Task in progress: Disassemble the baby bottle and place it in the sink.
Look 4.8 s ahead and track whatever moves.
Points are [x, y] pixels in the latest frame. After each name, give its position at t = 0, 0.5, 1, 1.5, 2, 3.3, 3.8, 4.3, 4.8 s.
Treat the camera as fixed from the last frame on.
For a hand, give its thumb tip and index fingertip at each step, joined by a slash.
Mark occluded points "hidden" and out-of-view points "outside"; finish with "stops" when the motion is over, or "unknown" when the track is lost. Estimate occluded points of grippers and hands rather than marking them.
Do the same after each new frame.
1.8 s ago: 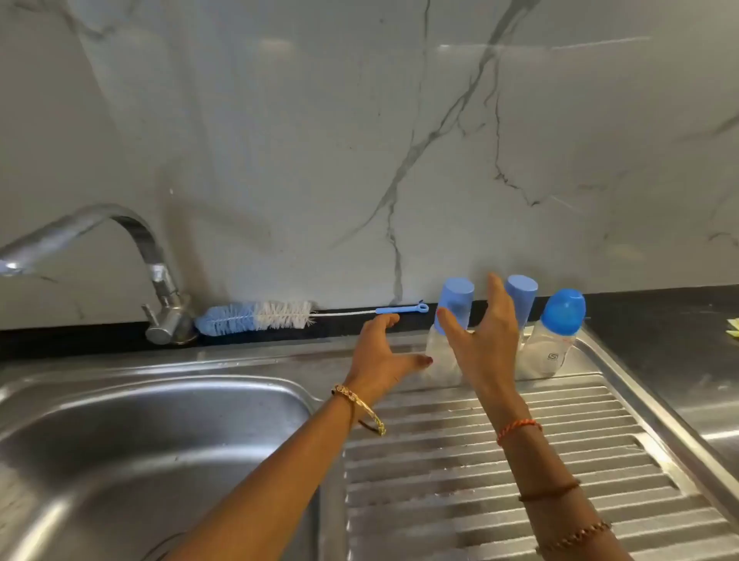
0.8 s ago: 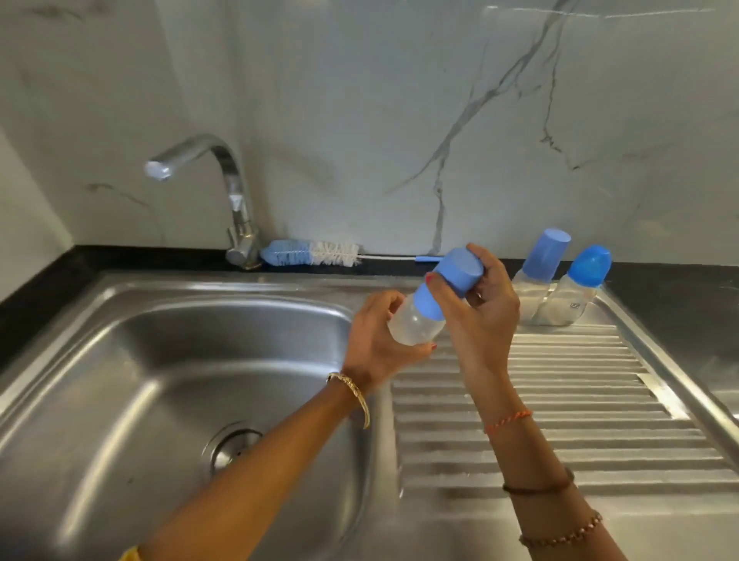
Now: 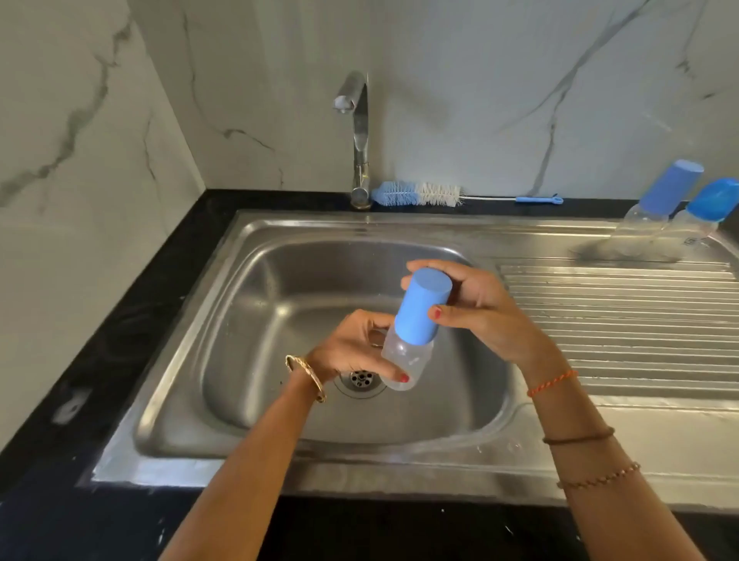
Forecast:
clear baby bottle body: [405, 357] [377, 325] [384, 335] [372, 332] [370, 338] [394, 321] [387, 301] [411, 296] [402, 295]
light blue bottle cap: [424, 301] [418, 283] [419, 277] [437, 289] [411, 383] [413, 347] stops
blue screw ring: [413, 329] [396, 308] [396, 315] [384, 302] [380, 309] [418, 302] [408, 282] [441, 269] [429, 259]
clear silicone nipple: hidden hidden hidden [393, 283] [387, 291] [441, 292] [430, 275] [459, 260] [450, 245]
left hand: [402, 384]/[418, 343] [389, 348]/[368, 312] [383, 366]/[377, 328] [389, 350]/[365, 321] [388, 352]/[362, 324] [401, 346]/[378, 310] [388, 328]/[367, 294] [417, 319]/[385, 289] [409, 321]/[409, 278]
right hand: [417, 317]/[408, 269] [379, 282]/[415, 266] [395, 295]/[397, 235] [418, 274]/[430, 277] [400, 387]/[415, 361] [411, 310]/[420, 309] [404, 292]/[407, 278] [415, 264]/[440, 291] [413, 270]/[428, 275]

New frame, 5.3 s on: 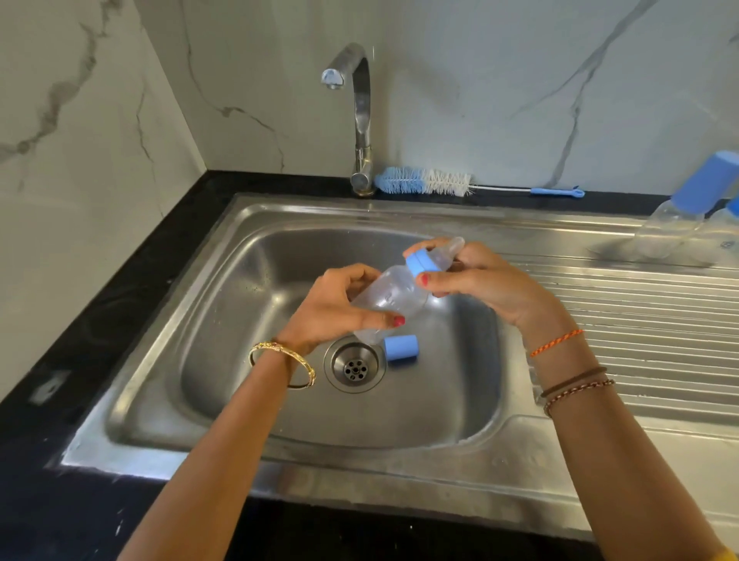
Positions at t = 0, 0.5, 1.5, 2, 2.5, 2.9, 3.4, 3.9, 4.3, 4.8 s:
clear baby bottle body: [386, 301] [360, 315] [353, 357] stops
blue screw ring: [423, 265] [405, 289] [391, 314] [398, 313] [397, 298] [396, 295] [403, 294] [403, 302] [412, 298] [415, 301]
clear silicone nipple: [446, 252] [427, 280] [409, 307] [400, 313] [410, 299] [404, 299] [405, 297] [404, 308] [395, 303] [385, 298]
left hand: [400, 323]/[392, 284] [382, 330]/[360, 291] [365, 317]/[351, 301] [388, 307]/[391, 287] [394, 295]/[387, 288] [393, 299]/[387, 280] [399, 292]/[396, 281] [406, 301]/[395, 286] [396, 294]/[399, 284] [386, 302]/[387, 291]
right hand: [412, 282]/[404, 258] [395, 294]/[399, 280] [387, 322]/[395, 308] [408, 304]/[402, 282] [396, 316]/[395, 281] [416, 288]/[390, 284] [409, 290]/[394, 282] [402, 306]/[394, 290] [411, 296]/[401, 286] [403, 298]/[396, 279]

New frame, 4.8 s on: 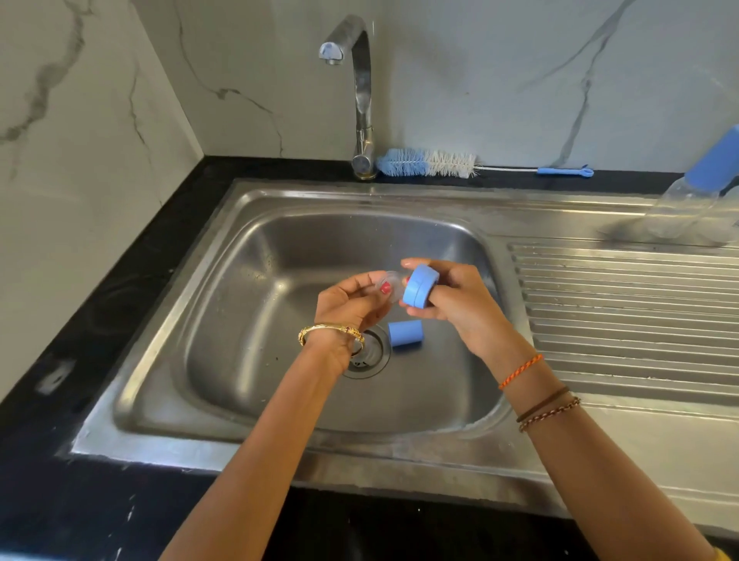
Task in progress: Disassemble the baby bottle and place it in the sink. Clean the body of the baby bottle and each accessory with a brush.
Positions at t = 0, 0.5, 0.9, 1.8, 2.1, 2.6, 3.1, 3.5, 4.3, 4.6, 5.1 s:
blue screw ring: [420, 286] [406, 340] [408, 369] stops
clear silicone nipple: [389, 283] [348, 325] [348, 339] [348, 367] stops
blue and white bottle brush: [473, 167] [473, 167] [473, 167] [473, 167] [473, 167] [473, 167] [474, 167] [478, 159] [400, 248] [354, 270] [331, 271]
left hand: [390, 288]/[392, 277] [350, 325]/[349, 320] [355, 374]/[339, 357] [358, 325]/[358, 313] [367, 288]/[362, 274] [383, 234]/[382, 230] [394, 235]/[399, 236] [393, 236]/[395, 235] [374, 294]/[376, 297] [334, 276]/[338, 289] [338, 281]/[344, 289]
right hand: [408, 283]/[400, 264] [411, 331]/[411, 339] [397, 359]/[407, 348] [416, 315]/[403, 306] [426, 261]/[420, 251] [471, 200]/[467, 189] [486, 178]/[486, 167] [494, 167]/[487, 161] [411, 261]/[397, 247] [376, 282]/[363, 277] [359, 291]/[364, 257]

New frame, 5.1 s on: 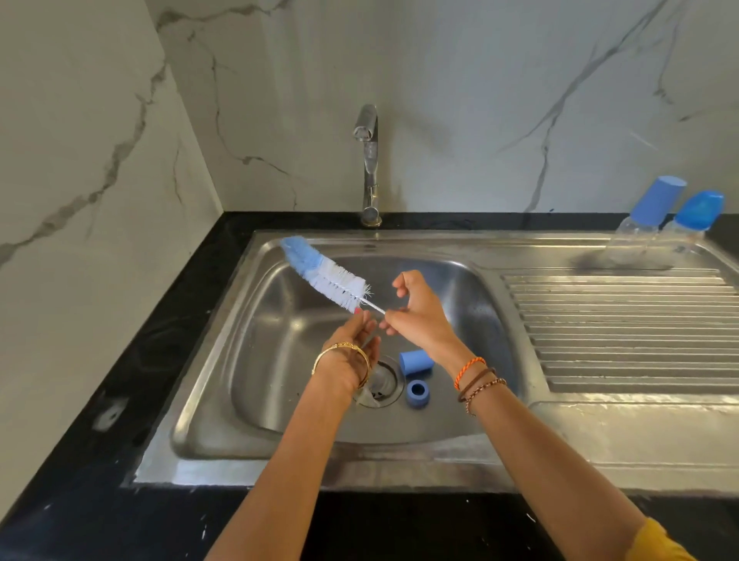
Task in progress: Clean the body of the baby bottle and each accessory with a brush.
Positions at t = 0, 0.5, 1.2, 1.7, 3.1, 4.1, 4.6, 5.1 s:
clear baby bottle body: [376, 379] [376, 379] [376, 379] [378, 377] [299, 280] [334, 246] [322, 253] [314, 260]
blue and white bottle brush: [365, 301] [380, 298] [408, 287] [412, 300] [467, 288] [434, 283] [419, 296] [408, 302]
left hand: [368, 310]/[375, 316] [383, 293]/[383, 297] [370, 355]/[368, 353] [367, 373]/[370, 362] [280, 257]/[267, 278] [327, 226]/[302, 236] [322, 236]/[303, 228] [302, 239]/[304, 229]
right hand: [387, 318]/[390, 288] [402, 320]/[392, 281] [451, 292]/[481, 308] [448, 292]/[476, 296] [547, 297]/[543, 298] [500, 305]/[498, 322] [458, 319]/[459, 331] [449, 317]/[450, 330]

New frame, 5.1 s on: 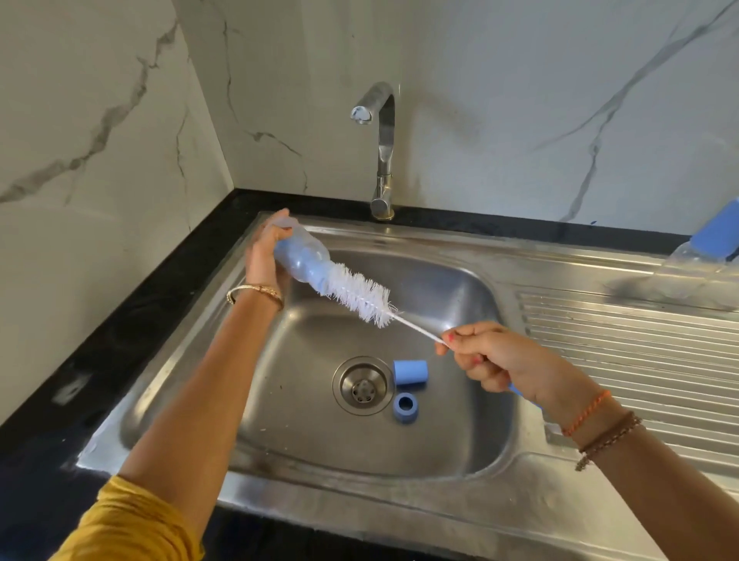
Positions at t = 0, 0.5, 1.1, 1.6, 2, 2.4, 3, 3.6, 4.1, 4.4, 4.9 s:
clear baby bottle body: [300, 253] [295, 256] [276, 250] [273, 260] [279, 262] [283, 253] [276, 251] [279, 247] [275, 241] [279, 240] [278, 265]
blue and white bottle brush: [393, 315] [389, 301] [379, 281] [366, 308] [379, 295] [376, 300] [367, 308] [372, 308] [376, 297] [371, 302] [400, 316]
left hand: [290, 229]/[295, 217] [286, 235]/[265, 241] [269, 232]/[254, 232] [279, 243]/[256, 241] [281, 243]/[252, 249] [288, 232]/[256, 237] [277, 233]/[253, 236] [282, 224]/[255, 231] [278, 220]/[253, 226] [268, 220]/[283, 223] [268, 234]/[256, 259]
right hand: [439, 337]/[436, 353] [467, 316]/[477, 356] [469, 320]/[485, 353] [447, 348]/[466, 370] [467, 327]/[474, 350] [456, 339]/[469, 366] [442, 347]/[448, 375] [440, 359]/[443, 378] [462, 338]/[468, 345] [442, 357]/[453, 386] [479, 347]/[487, 385]

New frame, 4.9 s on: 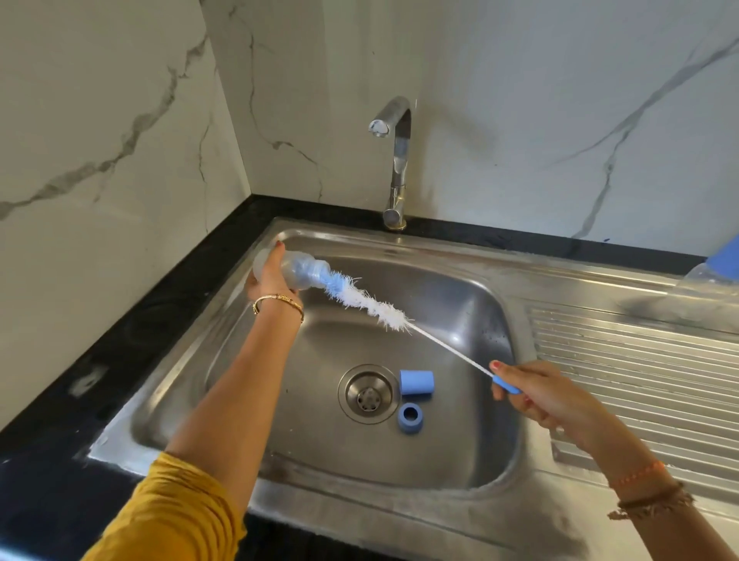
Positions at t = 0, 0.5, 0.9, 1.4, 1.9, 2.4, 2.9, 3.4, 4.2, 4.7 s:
clear baby bottle body: [291, 270] [300, 275] [307, 296] [305, 287] [334, 350] [350, 393] stops
blue screw ring: [410, 418] [410, 418] [410, 418] [410, 418] [410, 418] [410, 418] [410, 418] [415, 419] [327, 303] [311, 264]
blue and white bottle brush: [409, 325] [431, 338] [441, 349] [412, 341] [427, 343] [418, 349] [445, 338] [461, 342] [448, 322] [404, 333]
left hand: [283, 240]/[269, 263] [300, 246]/[260, 256] [305, 272]/[286, 291] [331, 279]/[297, 262] [348, 347]/[323, 332] [353, 403]/[337, 377] [401, 382]/[396, 357] [413, 428]/[418, 401] [326, 296]/[327, 297] [303, 254]/[317, 263]
right hand: [486, 360]/[494, 398] [511, 378]/[522, 416] [528, 387]/[540, 425] [469, 365]/[478, 381] [491, 392]/[493, 412] [482, 385]/[474, 398] [509, 374]/[505, 378] [529, 379]/[526, 383] [517, 369]/[519, 379] [504, 370]/[500, 373]

